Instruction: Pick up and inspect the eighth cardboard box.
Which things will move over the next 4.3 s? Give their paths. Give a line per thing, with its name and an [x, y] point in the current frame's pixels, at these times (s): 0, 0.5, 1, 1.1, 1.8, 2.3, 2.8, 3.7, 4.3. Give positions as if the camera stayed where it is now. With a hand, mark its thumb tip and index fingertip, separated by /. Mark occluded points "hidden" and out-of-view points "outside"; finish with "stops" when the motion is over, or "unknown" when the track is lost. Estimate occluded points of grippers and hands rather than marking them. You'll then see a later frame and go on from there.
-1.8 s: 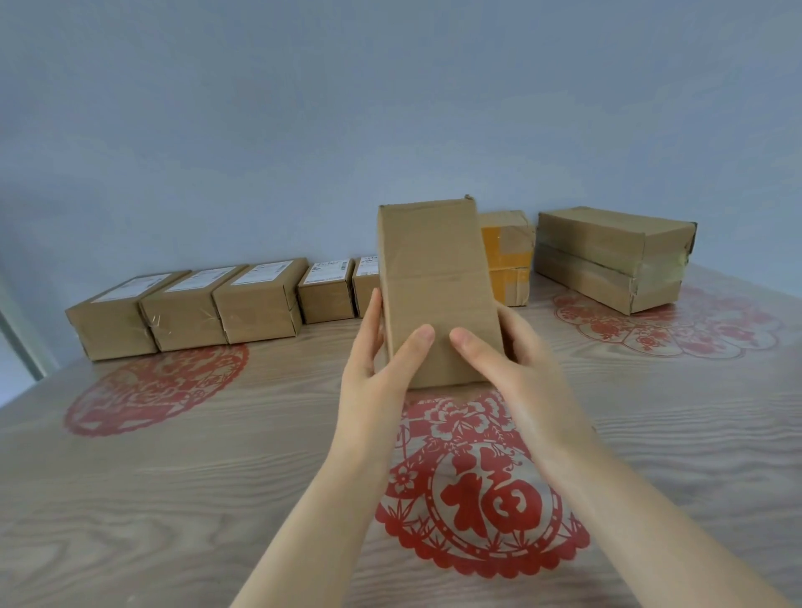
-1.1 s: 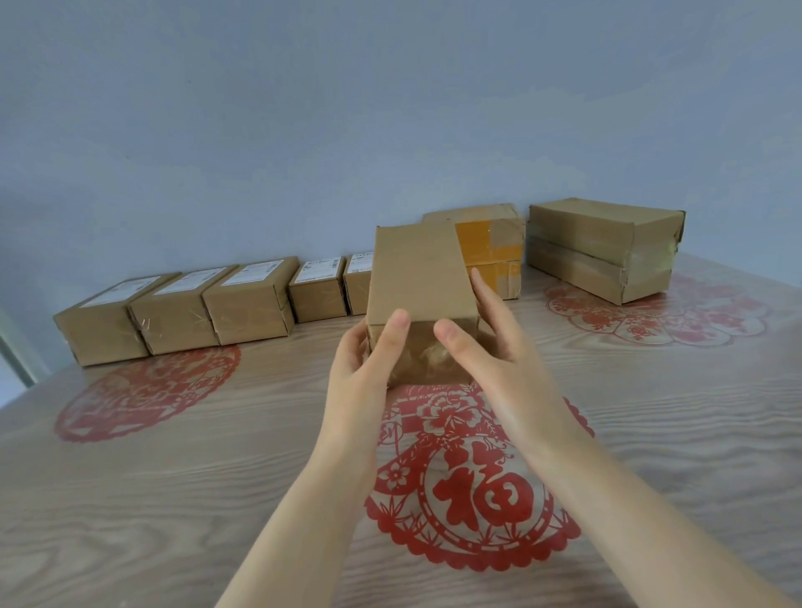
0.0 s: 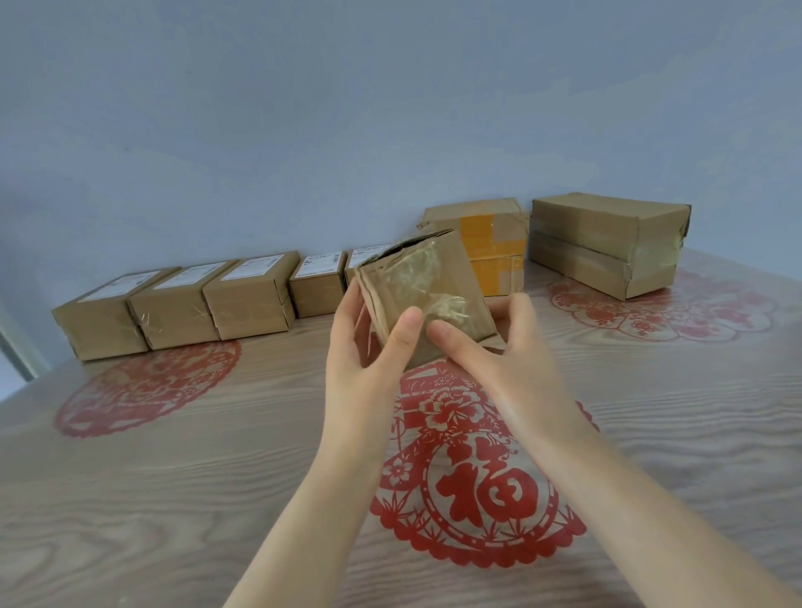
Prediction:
small taped cardboard box with shipping label: [426, 298] [428, 289] [422, 315] [420, 318] [415, 327] [428, 318] [434, 303] [421, 305] [435, 317]
left hand: [421, 315]/[376, 271] [431, 322]/[387, 261] [428, 318]/[396, 284] [425, 316]/[388, 281] [401, 303]/[370, 288] [425, 323]/[390, 266] [436, 320]/[391, 269] [424, 309]/[374, 269] [465, 311]/[395, 278]
right hand: [427, 325]/[463, 304] [441, 302]/[457, 315] [425, 321]/[459, 296] [424, 324]/[459, 295] [422, 333]/[445, 268] [445, 316]/[469, 263] [447, 321]/[446, 278] [436, 330]/[435, 280] [454, 311]/[435, 287]

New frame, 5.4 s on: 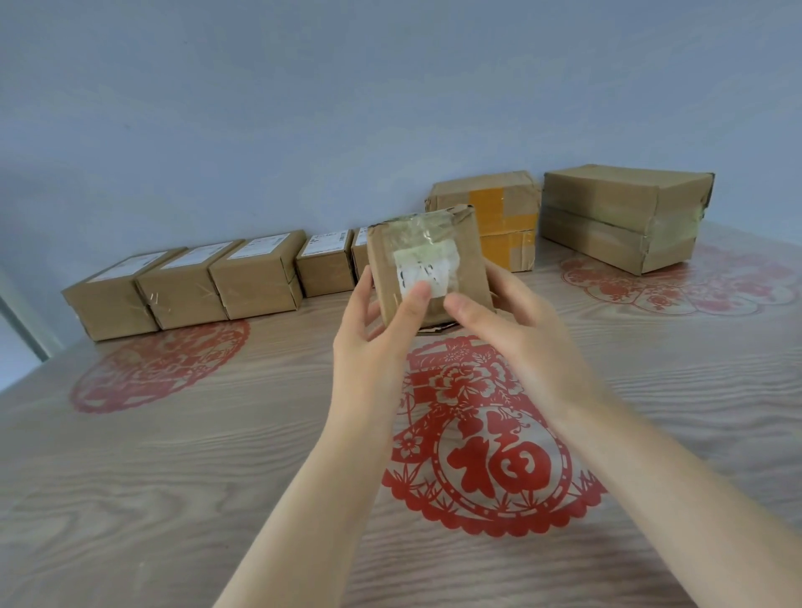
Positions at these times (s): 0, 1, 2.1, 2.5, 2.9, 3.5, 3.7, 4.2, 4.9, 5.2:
small taped cardboard box with shipping label: [429, 270] [435, 292] [445, 291] [435, 293] [438, 293] [440, 298] [435, 295] [440, 290] [440, 260] [437, 275]
left hand: [437, 285]/[390, 251] [445, 281]/[385, 273] [439, 289]/[403, 268] [442, 287]/[397, 267] [447, 289]/[397, 260] [453, 279]/[415, 248] [440, 283]/[401, 253] [457, 287]/[398, 255] [441, 295]/[397, 248] [441, 293]/[416, 258]
right hand: [443, 297]/[452, 248] [451, 287]/[457, 263] [449, 292]/[454, 251] [447, 297]/[450, 250] [456, 291]/[445, 255] [459, 280]/[446, 256] [456, 285]/[449, 245] [457, 285]/[457, 243] [451, 287]/[466, 235] [444, 291]/[468, 233]

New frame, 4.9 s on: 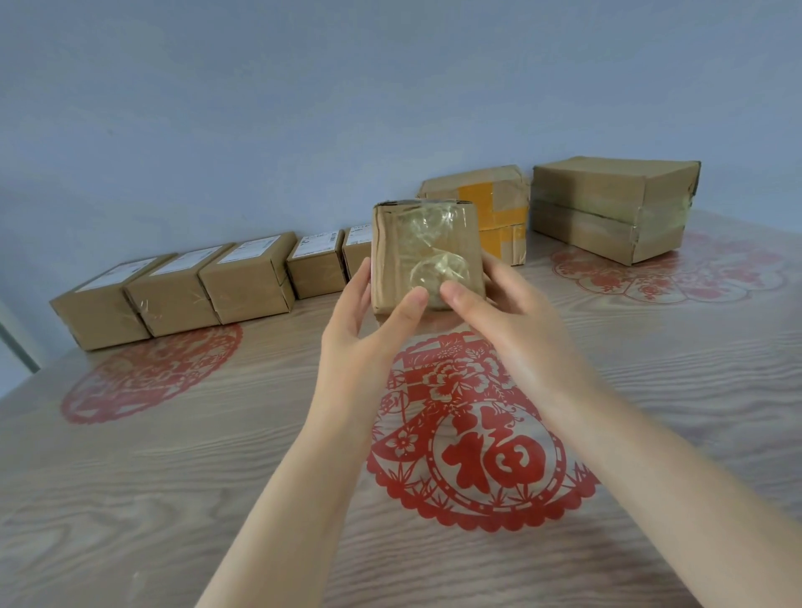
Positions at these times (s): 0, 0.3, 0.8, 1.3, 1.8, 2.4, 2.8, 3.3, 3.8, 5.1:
small taped cardboard box with shipping label: [427, 257] [425, 273] [434, 303] [445, 287] [414, 295] [433, 291] [432, 296] [408, 291] [418, 268] [425, 260]
left hand: [428, 292]/[385, 247] [428, 290]/[404, 256] [443, 289]/[387, 258] [446, 289]/[411, 243] [412, 283]/[396, 270] [442, 283]/[396, 254] [436, 289]/[388, 266] [416, 292]/[360, 247] [430, 287]/[381, 250] [436, 289]/[364, 220]
right hand: [439, 283]/[453, 230] [432, 288]/[455, 229] [454, 266]/[451, 254] [453, 268]/[448, 243] [426, 296]/[423, 253] [453, 266]/[434, 250] [441, 277]/[450, 260] [428, 301]/[433, 287] [450, 272]/[435, 252] [461, 267]/[449, 229]

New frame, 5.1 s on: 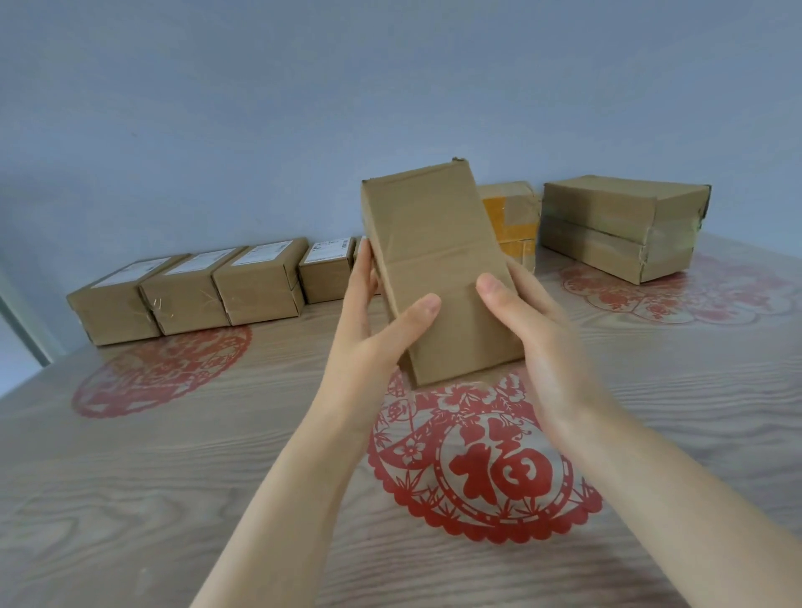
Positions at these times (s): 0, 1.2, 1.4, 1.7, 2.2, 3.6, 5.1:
small taped cardboard box with shipping label: [441, 272] [438, 300] [427, 303] [423, 292] [413, 278] [454, 288] [421, 67]
left hand: [453, 301]/[383, 231] [447, 289]/[400, 268] [425, 299]/[401, 269] [424, 300]/[395, 262] [406, 287]/[403, 281] [442, 295]/[376, 268] outside/[292, 126]
right hand: [477, 281]/[466, 243] [463, 297]/[452, 261] [435, 312]/[450, 261] [435, 319]/[461, 255] [439, 306]/[460, 249] [457, 308]/[480, 248] outside/[468, 143]

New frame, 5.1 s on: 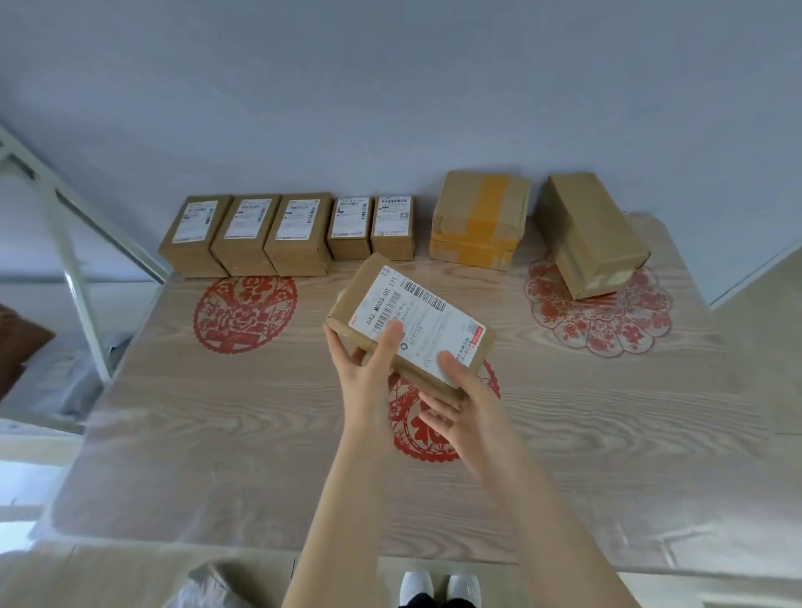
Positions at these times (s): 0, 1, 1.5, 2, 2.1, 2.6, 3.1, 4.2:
small taped cardboard box with shipping label: [411, 328] [712, 359] outside outside outside outside outside [727, 322]
left hand: [417, 327]/[341, 309] [777, 422]/[687, 365] outside outside outside outside outside [720, 329]/[711, 328]
right hand: [431, 361]/[431, 354] [779, 408]/[722, 392] outside outside outside outside outside [745, 340]/[737, 342]

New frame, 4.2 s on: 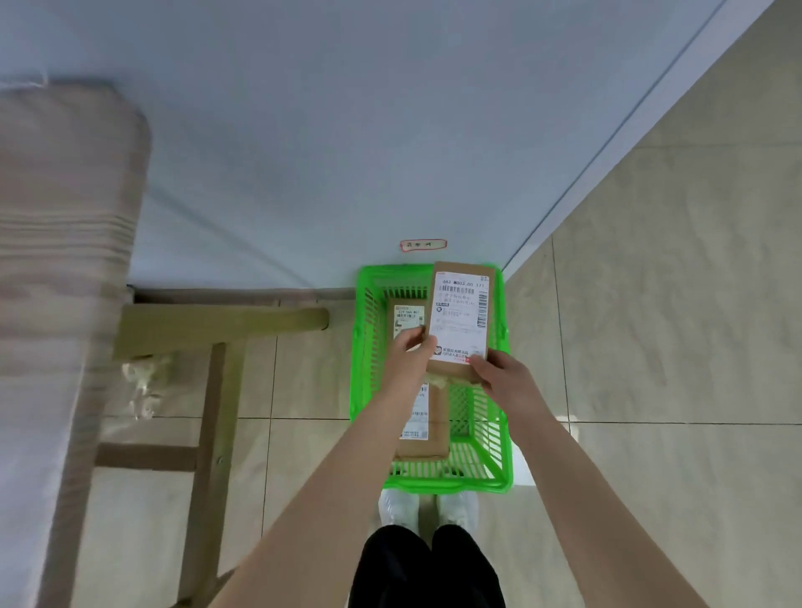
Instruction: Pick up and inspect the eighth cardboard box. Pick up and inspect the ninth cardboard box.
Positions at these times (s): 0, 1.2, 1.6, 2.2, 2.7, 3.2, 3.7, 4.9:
small taped cardboard box with shipping label: [459, 320] [411, 327] [398, 329] [398, 329] [398, 329] [398, 329] [398, 329] hidden
left hand: [432, 340]/[430, 331] [396, 343]/[393, 335] [384, 327]/[382, 326] [342, 289]/[367, 290] unknown
right hand: [471, 362]/[468, 358] [421, 350]/[419, 349] [421, 331]/[418, 336] [450, 308]/[424, 319] unknown

